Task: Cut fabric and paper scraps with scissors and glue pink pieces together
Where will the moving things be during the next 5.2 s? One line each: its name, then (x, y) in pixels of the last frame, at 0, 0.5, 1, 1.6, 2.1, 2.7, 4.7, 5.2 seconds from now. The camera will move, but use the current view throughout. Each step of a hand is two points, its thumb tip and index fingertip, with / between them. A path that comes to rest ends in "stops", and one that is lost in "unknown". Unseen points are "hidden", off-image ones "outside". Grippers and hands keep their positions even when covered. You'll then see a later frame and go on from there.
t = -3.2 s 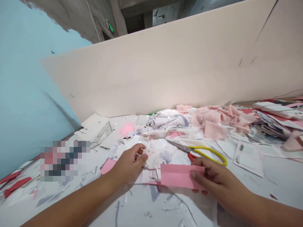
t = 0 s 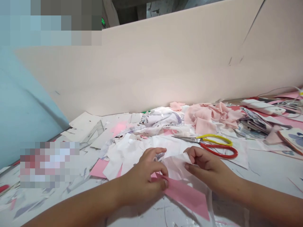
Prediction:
small pink paper rectangle: (184, 194) (178, 181) (163, 154) (134, 142) (149, 191) (164, 189) (154, 138) (107, 105)
white floral fabric: (176, 167) (177, 165) (170, 174) (155, 162) (159, 168) (174, 159) (174, 159) (165, 150)
scissors with red and yellow handles: (207, 144) (207, 144) (207, 144) (207, 144) (207, 144) (206, 146) (195, 130) (185, 140)
left hand: (165, 182)/(165, 182) (168, 170)/(165, 174) (151, 151)/(150, 142) (125, 142)/(123, 141) (135, 168)/(132, 164) (148, 177)/(145, 174) (143, 137)/(139, 137) (103, 111)/(95, 113)
right hand: (185, 164)/(193, 164) (191, 161)/(199, 163) (181, 148)/(182, 142) (158, 157)/(158, 152) (159, 162)/(166, 159) (192, 145)/(188, 142) (192, 131)/(189, 126) (130, 174)/(130, 156)

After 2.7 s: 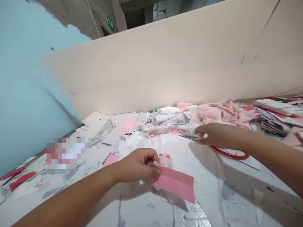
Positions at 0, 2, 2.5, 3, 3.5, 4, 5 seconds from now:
small pink paper rectangle: (173, 182) (164, 135) (120, 104) (104, 90) (127, 104) (149, 171) (151, 168)
white floral fabric: (182, 158) (182, 158) (172, 148) (188, 150) (193, 150) (198, 151) (198, 151)
large pink paper sheet: (135, 164) (135, 164) (135, 164) (149, 117) (168, 119) (187, 121) (187, 121)
scissors with red and yellow handles: (215, 144) (206, 129) (216, 139) stops
left hand: (158, 170)/(155, 167) (153, 134)/(149, 134) (117, 109)/(110, 110) (104, 102)/(95, 104) (120, 109)/(113, 110) (142, 160)/(143, 156) (144, 160)/(144, 155)
right hand: (201, 143)/(197, 140) (201, 130)/(197, 125) (140, 168)/(140, 152) (169, 117)/(169, 119) unknown

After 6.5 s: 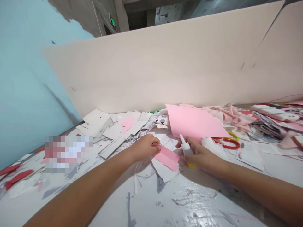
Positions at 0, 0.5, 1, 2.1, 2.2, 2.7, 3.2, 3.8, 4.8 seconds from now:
small pink paper rectangle: (166, 157) (162, 140) (169, 155) (181, 177) (181, 177) (182, 179) (182, 181) (183, 182) (188, 176)
glue bottle with yellow label: (188, 154) (190, 143) (201, 133) (214, 130) (213, 130) (213, 133) (208, 141) (201, 141) (189, 148)
left hand: (158, 150)/(156, 150) (153, 135)/(152, 137) (155, 148)/(156, 141) (163, 176)/(163, 165) (163, 178)/(164, 165) (164, 178)/(164, 166) (163, 179)/(165, 167) (164, 182)/(166, 168) (169, 178)/(175, 167)
right hand: (182, 158)/(178, 145) (189, 152)/(192, 137) (200, 139)/(194, 127) (213, 125)/(204, 131) (215, 123)/(203, 129) (212, 125)/(203, 132) (203, 131)/(200, 139) (197, 133)/(199, 139) (187, 141)/(187, 145)

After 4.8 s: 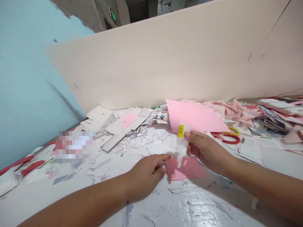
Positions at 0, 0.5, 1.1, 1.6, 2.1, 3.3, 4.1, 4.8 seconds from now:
left hand: (165, 169)/(172, 159) (177, 206)/(178, 187) (176, 207)/(179, 181) (175, 198)/(182, 179) (173, 189)/(179, 174) (171, 187)/(172, 170) (172, 188)/(172, 169) (166, 170)/(171, 163)

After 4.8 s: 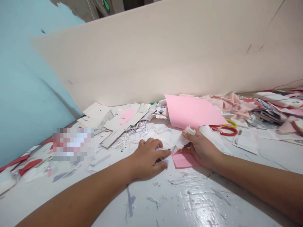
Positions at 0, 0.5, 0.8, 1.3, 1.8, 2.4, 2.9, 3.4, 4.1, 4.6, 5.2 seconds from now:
glue bottle with yellow label: (183, 139) (183, 139) (182, 139) (183, 138) (186, 135) (179, 132) (176, 136) stops
right hand: (181, 131)/(183, 134) (181, 130)/(183, 133) (181, 131)/(183, 134) (184, 130)/(183, 132) (184, 127)/(181, 125) (180, 128)/(178, 126) (173, 133)/(173, 130) (172, 134)/(175, 132) (173, 131)/(175, 128) (172, 132)/(175, 130) (172, 133)/(176, 131)

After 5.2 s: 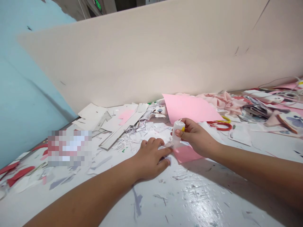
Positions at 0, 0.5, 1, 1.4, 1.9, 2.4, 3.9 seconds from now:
glue bottle with yellow label: (178, 133) (179, 135) (182, 139) (186, 142) (193, 140) (202, 138) (209, 130)
right hand: (175, 129)/(178, 128) (176, 133)/(180, 130) (180, 135)/(182, 133) (183, 137)/(186, 137) (190, 135)/(192, 133) (200, 134)/(201, 131) (207, 124)/(210, 122)

